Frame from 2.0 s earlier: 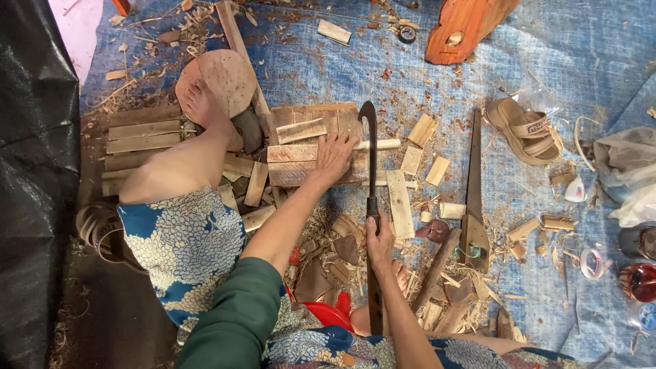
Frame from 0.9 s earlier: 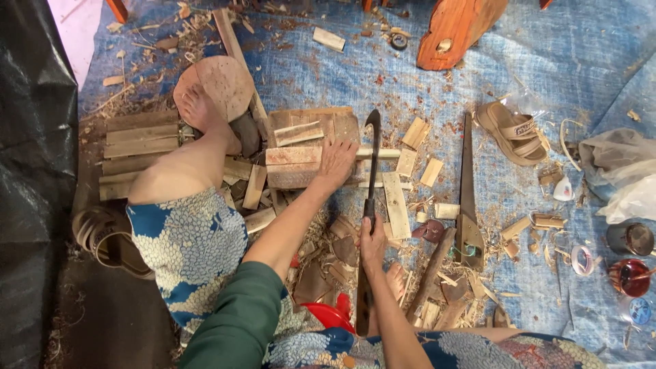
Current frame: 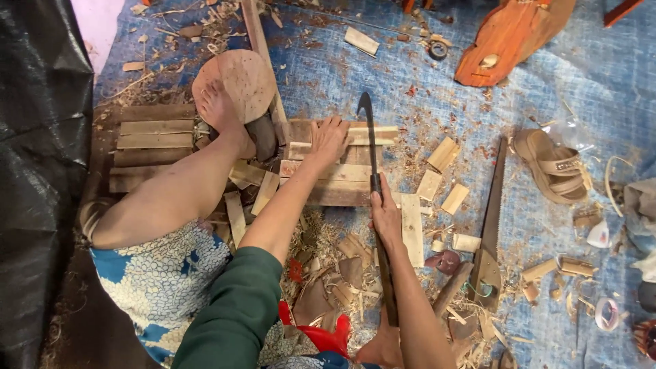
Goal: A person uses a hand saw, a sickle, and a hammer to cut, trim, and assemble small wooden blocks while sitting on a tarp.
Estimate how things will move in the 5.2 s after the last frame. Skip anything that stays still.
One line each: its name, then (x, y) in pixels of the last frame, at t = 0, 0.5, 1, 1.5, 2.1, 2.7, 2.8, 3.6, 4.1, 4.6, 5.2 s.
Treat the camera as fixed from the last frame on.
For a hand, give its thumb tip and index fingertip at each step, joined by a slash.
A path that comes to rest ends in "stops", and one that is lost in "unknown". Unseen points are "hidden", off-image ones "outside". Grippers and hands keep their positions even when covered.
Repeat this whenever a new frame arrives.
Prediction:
long-handled sickle: (376, 184) (373, 185) (375, 191) (377, 199) (465, 225) (427, 262) stops
hand saw with green string: (490, 231) (490, 231) (490, 231) (490, 231) (490, 231) (485, 242) (484, 241) (513, 214) (409, 224) (401, 216) (396, 214)
long bamboo strip: (359, 135) (354, 146) (354, 146) (360, 152) (360, 162) (363, 166) (360, 166) (375, 182) (387, 180) stops
short bamboo piece: (304, 151) (304, 151) (304, 151) (306, 173) (306, 178) (308, 181) (305, 181) (317, 179) stops
left hand: (350, 137)/(346, 127) (310, 156)/(280, 137) (303, 186)/(277, 177) (353, 164)/(349, 144) (347, 171)/(347, 156) (344, 172)/(346, 156) (343, 172)/(344, 157) (359, 186)/(364, 172) (381, 166)/(377, 166) stops
right hand: (374, 193)/(381, 176) (371, 195)/(377, 178) (375, 204)/(379, 186) (375, 209)/(381, 192) (453, 237)/(467, 235) (455, 292)/(477, 297) (456, 296)/(479, 298) (497, 266)/(492, 274) (404, 272)/(393, 281) (396, 267)/(389, 279) (392, 267)/(386, 277)

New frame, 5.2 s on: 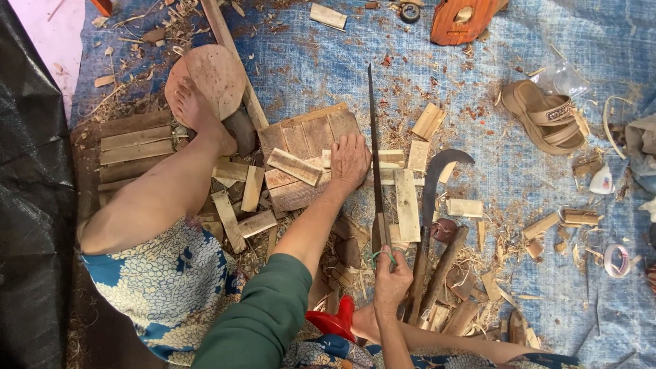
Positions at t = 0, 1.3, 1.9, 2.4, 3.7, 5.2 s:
hand saw with green string: (378, 198) (385, 213) (384, 202) (386, 224) (380, 184) (385, 221)
long bamboo strip: (366, 159) (370, 160) (372, 171) (371, 165) (371, 170) (371, 163)
left hand: (365, 144)/(361, 144) (365, 152)/(364, 152) (371, 155)/(370, 155) (366, 148)/(367, 151) (371, 157)/(365, 158) (363, 147)/(365, 152)
right hand: (382, 250)/(378, 261) (387, 293)/(383, 303) (382, 272)/(382, 278) (391, 304)/(390, 304) (380, 239)/(381, 246) (380, 290)/(381, 292)

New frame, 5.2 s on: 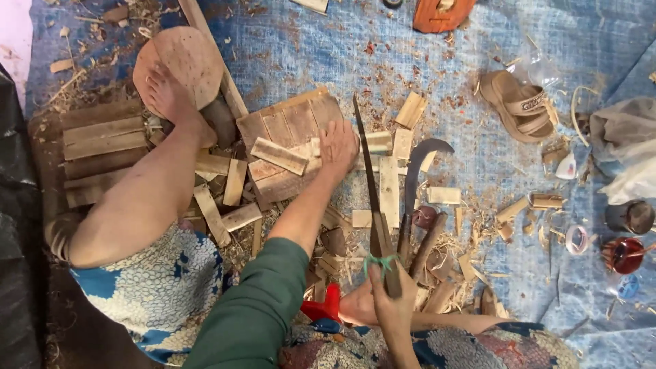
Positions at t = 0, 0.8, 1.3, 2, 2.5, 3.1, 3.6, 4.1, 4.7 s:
hand saw with green string: (375, 203) (378, 219) (379, 213) (372, 179) (373, 208) (364, 162) (364, 194) (374, 179) (365, 165)
long bamboo strip: (357, 144) (358, 154) (358, 152) (356, 153) (355, 152) (353, 157) (351, 154) (365, 164) (354, 160)
left hand: (349, 128)/(350, 132) (352, 141)/(349, 138) (355, 136)/(350, 138) (354, 140)/(350, 142) (350, 139)/(351, 142) (352, 142)/(347, 145) (343, 138)/(346, 139) (360, 156)/(356, 157) (347, 141)/(346, 148)
right hand: (370, 269)/(371, 270) (379, 295)/(384, 305) (382, 285)/(381, 292) (376, 235)/(375, 250) (376, 285)/(377, 284) (365, 218)/(364, 232) (361, 267)/(364, 267) (366, 242)/(366, 248) (366, 225)/(365, 235)

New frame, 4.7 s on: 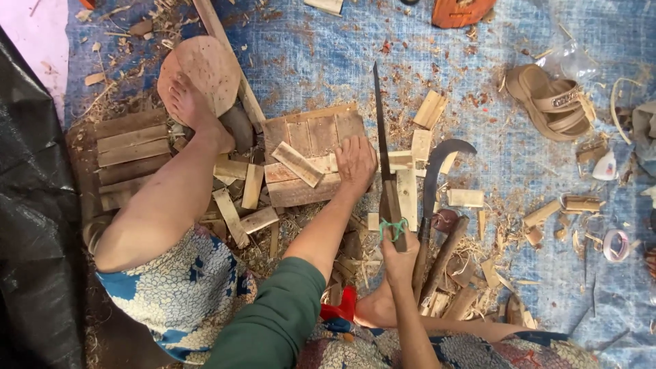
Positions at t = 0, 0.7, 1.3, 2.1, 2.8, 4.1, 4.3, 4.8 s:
hand saw with green string: (385, 167) (389, 165) (379, 168) (381, 160) (392, 221) (396, 182) (385, 168) (382, 165)
right hand: (386, 228)/(384, 239) (380, 222)/(381, 225) (374, 230)/(374, 234) (374, 223)/(374, 224) (386, 294)/(388, 307) (397, 252)/(399, 250) (390, 228)/(387, 239) (389, 224)/(387, 234)

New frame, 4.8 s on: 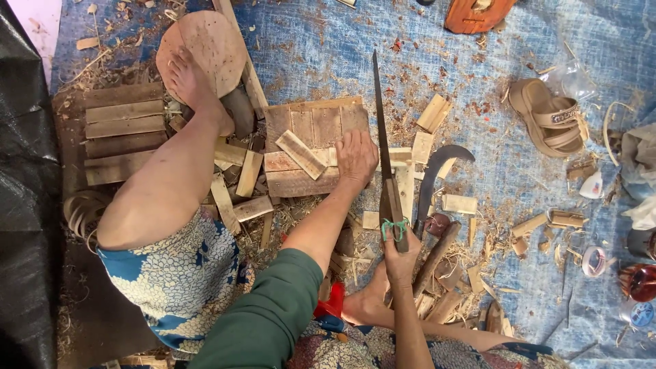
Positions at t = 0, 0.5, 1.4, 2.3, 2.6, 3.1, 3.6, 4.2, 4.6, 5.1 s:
hand saw with green string: (386, 168) (384, 160) (389, 215) (391, 227) (387, 232) (406, 222) (407, 229) (411, 219) (392, 204) (385, 203)
long bamboo strip: (374, 157) (374, 154) (371, 156) (373, 151) (373, 149) (375, 146) (373, 140) (371, 151) (371, 155) (373, 156)
right hand: (388, 227)/(386, 237) (384, 215)/(383, 226) (380, 282)/(380, 286) (394, 308)/(393, 316) (380, 310)/(386, 318) (420, 296)/(419, 306) (415, 306)/(414, 301) (406, 292)/(405, 293) (389, 267)/(389, 281) (380, 260)/(381, 269)

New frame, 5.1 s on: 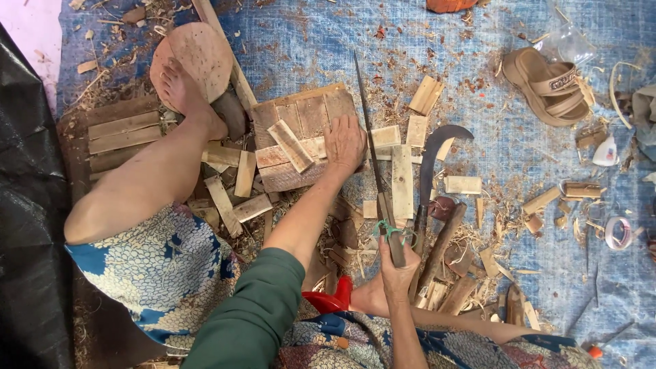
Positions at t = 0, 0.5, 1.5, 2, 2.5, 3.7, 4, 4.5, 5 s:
hand saw with green string: (378, 180) (380, 196) (381, 192) (386, 193) (383, 197) (377, 186) (378, 164) (387, 195) (391, 179)
left hand: (359, 127)/(354, 127) (357, 125)/(357, 125) (358, 125)/(359, 126) (366, 132)/(362, 130) (366, 124)/(358, 132) (360, 125)/(358, 128) (366, 132)/(360, 130) (357, 123)/(356, 126) (357, 126)/(353, 111)
right hand: (379, 237)/(381, 246) (387, 266)/(380, 270) (391, 252)/(385, 264) (387, 261)/(392, 252) (382, 264)/(393, 251) (380, 255)/(375, 261) (383, 219)/(376, 234) (406, 263)/(398, 273) (418, 239)/(416, 241)

